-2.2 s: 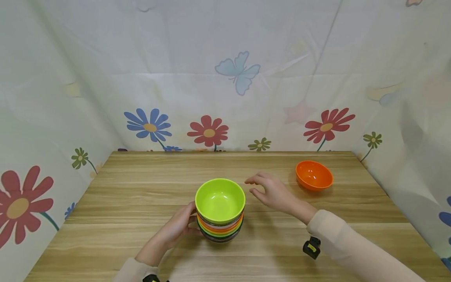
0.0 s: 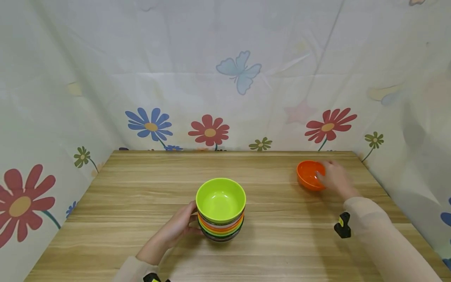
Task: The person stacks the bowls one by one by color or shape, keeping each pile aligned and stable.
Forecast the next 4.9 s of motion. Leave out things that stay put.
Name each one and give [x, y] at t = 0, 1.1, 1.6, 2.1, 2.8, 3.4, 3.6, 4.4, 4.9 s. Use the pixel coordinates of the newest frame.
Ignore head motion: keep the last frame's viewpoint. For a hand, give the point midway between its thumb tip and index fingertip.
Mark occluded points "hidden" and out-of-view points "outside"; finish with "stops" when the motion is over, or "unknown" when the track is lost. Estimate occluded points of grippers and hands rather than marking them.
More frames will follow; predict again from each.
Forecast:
orange plastic bowl: [314, 175] [314, 175] [314, 175] [314, 176] [313, 175] [305, 175] [300, 175] [282, 178] [272, 176]
right hand: [318, 167] [329, 172] [331, 173] [332, 174] [329, 172] [320, 170] [315, 168] [296, 167] [284, 162]

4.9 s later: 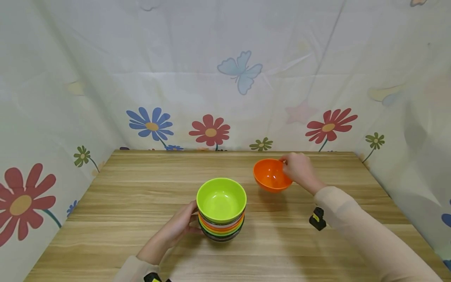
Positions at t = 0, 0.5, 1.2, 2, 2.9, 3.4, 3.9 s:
orange plastic bowl: [273, 175] [268, 171] [262, 169] [252, 169] [228, 183] [222, 192] [221, 195]
right hand: [284, 162] [278, 157] [273, 154] [262, 151] [237, 162] [231, 169] [230, 171]

